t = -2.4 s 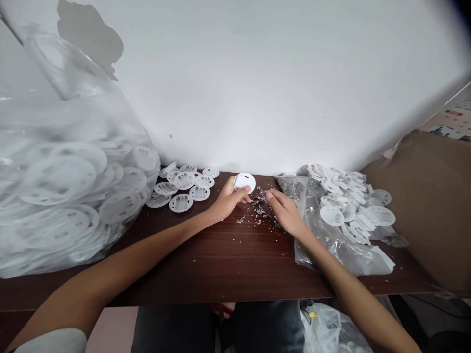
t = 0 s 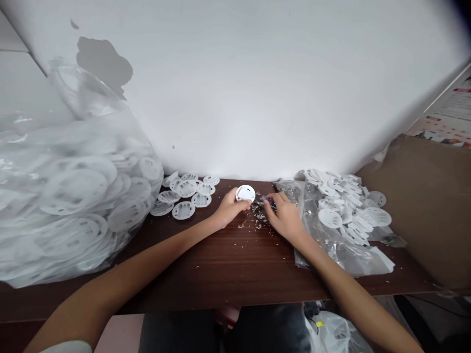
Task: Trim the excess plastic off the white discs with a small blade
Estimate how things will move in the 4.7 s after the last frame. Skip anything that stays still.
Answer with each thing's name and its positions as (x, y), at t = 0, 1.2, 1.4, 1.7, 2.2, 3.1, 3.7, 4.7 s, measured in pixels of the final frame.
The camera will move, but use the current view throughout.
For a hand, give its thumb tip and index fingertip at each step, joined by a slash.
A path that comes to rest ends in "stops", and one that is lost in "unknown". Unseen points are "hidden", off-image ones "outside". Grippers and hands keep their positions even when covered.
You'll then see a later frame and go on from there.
white plastic disc: (246, 194) (245, 190) (245, 191) (245, 191) (247, 192) (247, 193) (246, 185) (224, 175)
small purple-handled blade: (266, 201) (264, 216) (253, 240) (249, 241) (247, 241) (246, 244) (259, 232) (287, 199)
left hand: (253, 201)/(250, 194) (246, 189)/(246, 190) (243, 190)/(245, 191) (243, 191)/(245, 190) (245, 191)/(248, 191) (244, 192)/(246, 192) (242, 192)/(240, 184) (230, 186)/(229, 175)
right hand: (267, 201)/(266, 200) (258, 217)/(258, 214) (248, 239)/(246, 231) (247, 239)/(244, 234) (247, 237)/(242, 235) (245, 239)/(242, 237) (252, 224)/(251, 223) (278, 192)/(277, 186)

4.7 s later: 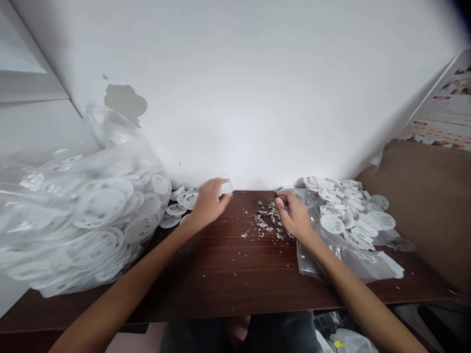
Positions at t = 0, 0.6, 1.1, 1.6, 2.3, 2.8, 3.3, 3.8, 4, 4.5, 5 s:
white plastic disc: hidden hidden hidden (240, 196) (246, 207) (244, 204) (246, 210) (245, 211) stops
small purple-handled blade: (286, 207) hidden hidden (276, 197) (280, 215) (266, 213) (253, 221) (254, 222) stops
left hand: (231, 197)/(229, 187) (207, 201)/(202, 190) (246, 214)/(247, 204) (241, 194)/(242, 193) (247, 205)/(247, 200) (246, 200)/(248, 201) (248, 200)/(248, 209) (253, 206)/(248, 209) (250, 203)/(246, 209) (247, 202)/(244, 208) (250, 206)/(245, 210)
right hand: (276, 200)/(275, 194) (322, 227)/(340, 222) (338, 229)/(334, 219) (267, 199)/(261, 193) (277, 216)/(275, 217) (264, 215)/(263, 212) (254, 226)/(250, 221) (257, 228)/(249, 221) (258, 227)/(250, 221) (248, 226)/(246, 221) (251, 227)/(249, 228)

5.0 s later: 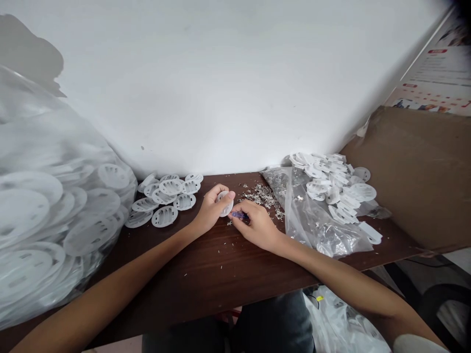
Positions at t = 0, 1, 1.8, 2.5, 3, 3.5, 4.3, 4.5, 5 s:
white plastic disc: (225, 203) (225, 201) (222, 195) (228, 189) (239, 202) stops
small purple-handled blade: (238, 215) (241, 213) (261, 194) (265, 197) (263, 189) (258, 196) (256, 199) stops
left hand: (233, 193)/(228, 198) (229, 189)/(227, 195) (224, 184)/(221, 189) (229, 190)/(227, 184) (239, 202)/(242, 191) stops
right hand: (235, 217)/(233, 218) (239, 215)/(231, 213) (253, 194)/(252, 200) (261, 200)/(266, 203) (252, 190)/(251, 188) (247, 196)/(244, 192) stops

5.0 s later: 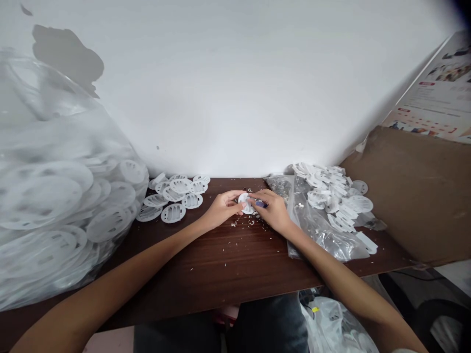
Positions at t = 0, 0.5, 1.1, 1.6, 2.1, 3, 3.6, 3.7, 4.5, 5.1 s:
small purple-handled blade: (260, 203) (267, 195) (262, 198) (258, 202) (258, 202) (257, 203) stops
left hand: (247, 205)/(248, 194) (250, 205)/(250, 192) (246, 198)/(247, 200) (245, 198)/(244, 204) stops
right hand: (253, 202)/(248, 196) (255, 194)/(253, 197) (251, 201)/(251, 198) (249, 205)/(248, 201) (248, 206)/(248, 200) (247, 206)/(248, 203) stops

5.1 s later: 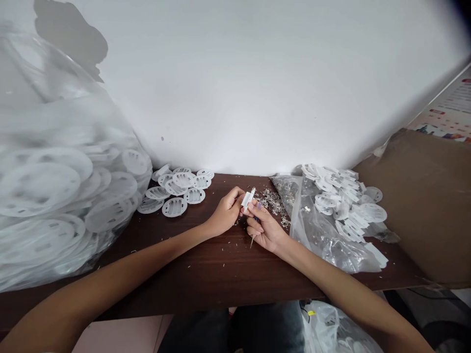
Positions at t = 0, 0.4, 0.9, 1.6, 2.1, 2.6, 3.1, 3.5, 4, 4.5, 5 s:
white plastic disc: (248, 200) (246, 198) (243, 196) (241, 198) (242, 201) (237, 195) (235, 195) (236, 197) (237, 199) (238, 200) (235, 192)
small purple-handled blade: (259, 207) (271, 204) (258, 201) (254, 203) (268, 196) (282, 188) (269, 204) (274, 202) (275, 203) (271, 206) (271, 205)
left hand: (247, 198)/(247, 202) (240, 184)/(252, 193) (249, 200)/(246, 191) (246, 202)/(245, 193) (248, 205)/(248, 198) (247, 199)/(241, 190) (243, 195)/(236, 188) (243, 197)/(235, 190) (245, 202)/(239, 193) (245, 202)/(239, 194) (243, 192)/(239, 187)
right hand: (249, 206)/(250, 205) (260, 203)/(258, 200) (256, 204)/(254, 201) (254, 207)/(254, 206) (256, 213)/(250, 209) (276, 188)/(274, 190) (264, 206)/(264, 207) (270, 204)/(269, 205) (272, 207)/(270, 205) (270, 210)/(267, 208) (269, 209)/(267, 208)

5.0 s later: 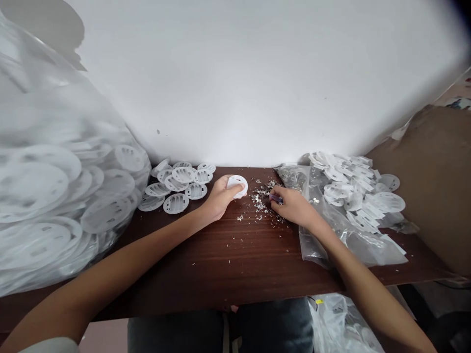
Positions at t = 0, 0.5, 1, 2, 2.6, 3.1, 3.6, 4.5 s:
white plastic disc: (237, 185) (241, 189) (246, 193) (248, 195) (241, 190) (242, 191) (251, 194) (251, 200)
small purple-handled blade: (276, 198) (274, 200) (271, 200) (261, 200) (276, 187) (284, 202) (278, 189) (269, 192)
left hand: (245, 185)/(241, 180) (250, 192)/(244, 182) (250, 191)/(250, 186) (250, 204)/(253, 183) (247, 195)/(245, 179) (248, 188)/(246, 183) (248, 204)/(257, 199) (256, 212)/(255, 183)
right hand: (274, 203)/(272, 201) (273, 204)/(271, 202) (268, 202)/(268, 200) (259, 201)/(257, 200) (271, 190)/(276, 194) (277, 211)/(279, 211) (272, 193)/(273, 193) (256, 196)/(258, 195)

